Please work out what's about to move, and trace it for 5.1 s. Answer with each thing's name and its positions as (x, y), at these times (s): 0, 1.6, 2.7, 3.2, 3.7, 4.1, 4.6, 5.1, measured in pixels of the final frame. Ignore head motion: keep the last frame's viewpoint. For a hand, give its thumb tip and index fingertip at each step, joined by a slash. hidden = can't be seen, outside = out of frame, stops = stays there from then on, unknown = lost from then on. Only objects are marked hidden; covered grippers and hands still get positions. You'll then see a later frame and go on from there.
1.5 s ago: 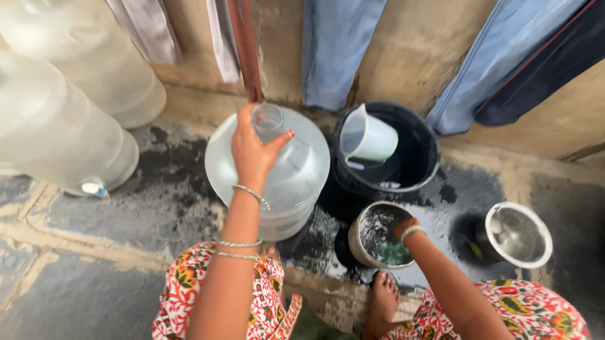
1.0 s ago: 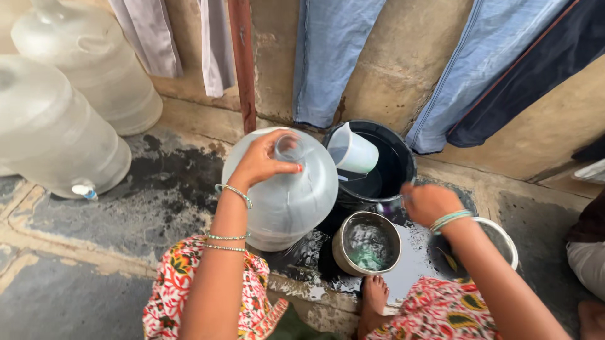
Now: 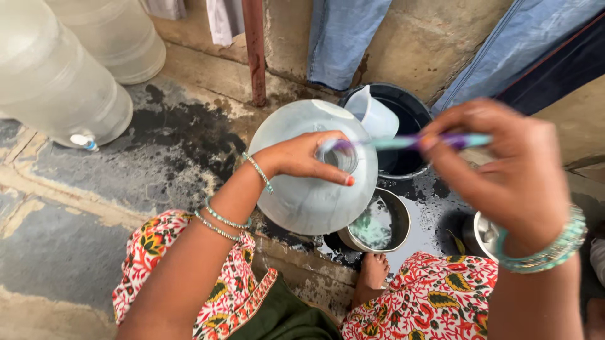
purple and teal toothbrush: (406, 143) (348, 149) (362, 153) (356, 157) (341, 150) (339, 155) (358, 159) (379, 167)
left hand: (347, 184)/(353, 157) (363, 157)/(358, 163) (349, 174)/(350, 153) (350, 180)/(348, 163) (346, 189)/(350, 157) (343, 196)/(351, 161) (341, 195)/(345, 163) (341, 192)/(344, 164)
right hand: (442, 134)/(445, 129) (388, 130)/(399, 119) (381, 134)/(372, 140) (371, 140)/(365, 148) (354, 131)/(349, 141) (352, 138)/(351, 143) (378, 138)/(370, 149) (403, 143)/(389, 157)

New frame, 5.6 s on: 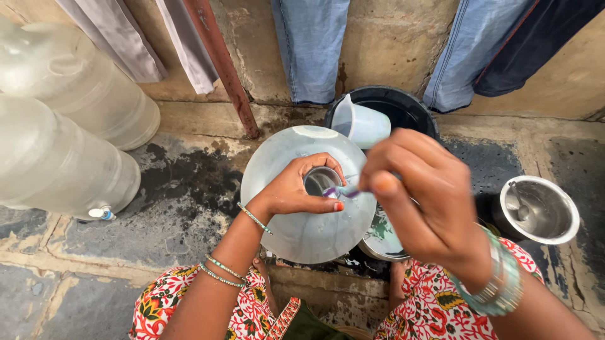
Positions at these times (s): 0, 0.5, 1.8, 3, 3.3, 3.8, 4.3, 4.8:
purple and teal toothbrush: (357, 190) (329, 193) hidden (329, 180) (329, 173) (326, 179) (329, 179) (330, 192)
left hand: (339, 210)/(337, 185) (334, 212)/(336, 187) (346, 227)/(348, 204) (344, 209)/(338, 146) (341, 210)/(317, 148) (326, 214)/(323, 159) (329, 215)/(343, 172) (334, 219)/(345, 186)
right hand: (360, 171)/(359, 181) (329, 173)/(336, 177) (320, 200)/(331, 189) (320, 168)/(333, 163) (319, 160)/(329, 157) (319, 156)/(324, 163) (325, 150)/(331, 166) (329, 162)/(336, 173)

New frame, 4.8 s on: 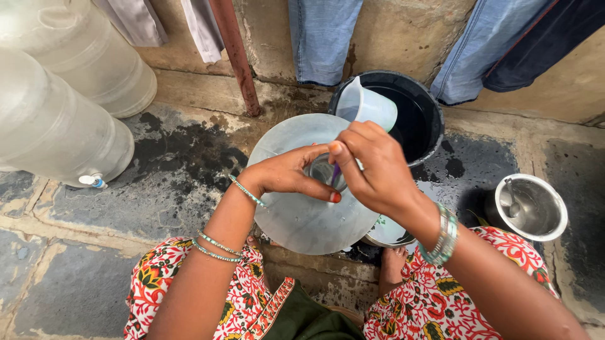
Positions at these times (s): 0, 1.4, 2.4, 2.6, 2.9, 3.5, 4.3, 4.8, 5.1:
large translucent plastic water jug: (315, 184) (318, 189) (311, 192) (313, 191) (312, 192) (308, 192) (304, 186) (301, 180) (302, 176)
purple and teal toothbrush: (337, 173) (379, 198) (372, 202) (370, 203) hidden hidden (352, 183) (313, 169) (320, 159)
left hand: (336, 201)/(350, 169) (337, 218)/(348, 187) (321, 224)/(339, 186) (324, 225)/(341, 192) (323, 223)/(335, 194) (307, 219)/(323, 180) (304, 219)/(321, 168) (318, 200)/(310, 137) (324, 182)/(314, 141)
right hand: (339, 142)/(344, 155) (392, 180)/(396, 197) (320, 180)/(330, 176) (380, 221)/(391, 214) (310, 192)/(322, 184) (309, 185)/(325, 178) (356, 162)/(352, 164) (312, 160)/(314, 153) (320, 148)/(320, 145)

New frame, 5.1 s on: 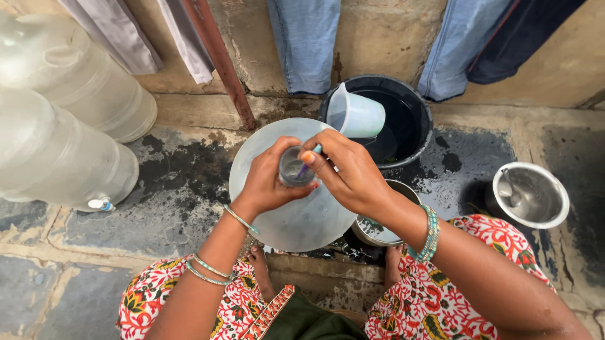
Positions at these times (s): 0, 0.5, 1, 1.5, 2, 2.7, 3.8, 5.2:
large translucent plastic water jug: (294, 184) (295, 194) (300, 193) (299, 194) (302, 197) (302, 198) (303, 197) (312, 207)
purple and teal toothbrush: (305, 166) (311, 187) (331, 194) (317, 195) hidden hidden hidden hidden
left hand: (316, 188)/(303, 149) (313, 220)/(330, 161) (323, 213)/(332, 188) (315, 216)/(326, 185) (311, 224)/(323, 189) (317, 223)/(330, 193) (320, 222)/(329, 187) (339, 226)/(344, 199)
right hand: (304, 156)/(305, 152) (305, 172)/(308, 173) (329, 171)/(337, 177) (314, 174)/(324, 174) (298, 184)/(307, 182) (305, 198)/(315, 189) (305, 182)/(315, 180) (316, 195)/(327, 187)

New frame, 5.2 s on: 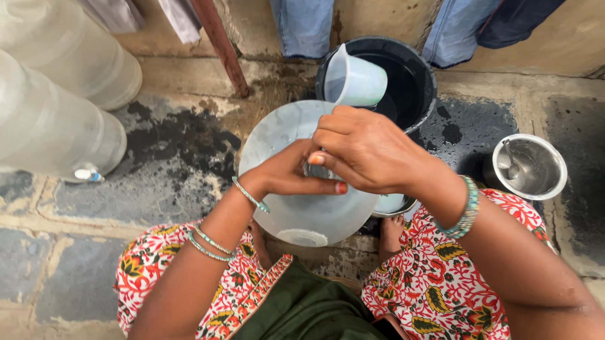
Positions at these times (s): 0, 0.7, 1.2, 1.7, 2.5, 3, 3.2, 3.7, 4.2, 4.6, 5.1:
large translucent plastic water jug: (309, 174) (305, 165) (304, 162) (303, 164) (302, 164) (302, 163) (303, 164) (304, 166) (306, 168) (306, 168) (301, 156)
purple and teal toothbrush: hidden (333, 124) (334, 128) (318, 142) (331, 136) (320, 146) (361, 136) (334, 145) (330, 163) (334, 158) (328, 124)
left hand: (337, 193)/(342, 165) (342, 167)/(346, 130) (338, 161)/(340, 133) (329, 170)/(328, 135) (320, 165)/(328, 134) (318, 165)/(329, 131) (318, 166)/(327, 140) (318, 175)/(328, 144) (324, 178)/(335, 142) (328, 177)/(338, 143) (337, 146)/(309, 103)
right hand: (315, 159)/(326, 151) (341, 92)/(333, 118) (335, 95)/(334, 114) (315, 115)/(322, 129) (335, 106)/(334, 122) (317, 114)/(321, 129) (382, 94)/(365, 123) (338, 110)/(337, 129) (315, 120)/(326, 133) (337, 124)/(340, 140) (327, 99)/(326, 120)

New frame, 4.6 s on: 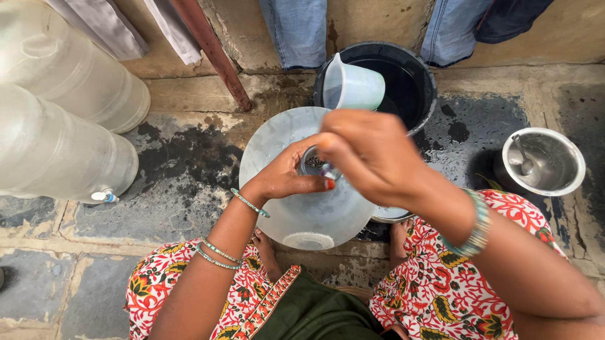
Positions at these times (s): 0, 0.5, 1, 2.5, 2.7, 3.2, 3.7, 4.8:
large translucent plastic water jug: (308, 178) (302, 167) (286, 167) (298, 164) stops
purple and teal toothbrush: (329, 170) (325, 134) (312, 141) (321, 141) (323, 119) (323, 131) (347, 131) (340, 132)
left hand: (330, 187)/(338, 152) (338, 154)/(306, 115) (313, 180)/(321, 128) (349, 175)/(349, 134) (340, 163)/(338, 113) (346, 172)/(344, 138) (345, 166)/(341, 138) (343, 169)/(347, 127)
right hand: (328, 137)/(335, 151) (322, 111)/(324, 130) (314, 125)/(311, 130) (317, 113)/(323, 126) (332, 90)/(323, 111) (316, 104)/(325, 119) (363, 82)/(359, 103) (357, 101)/(351, 118)

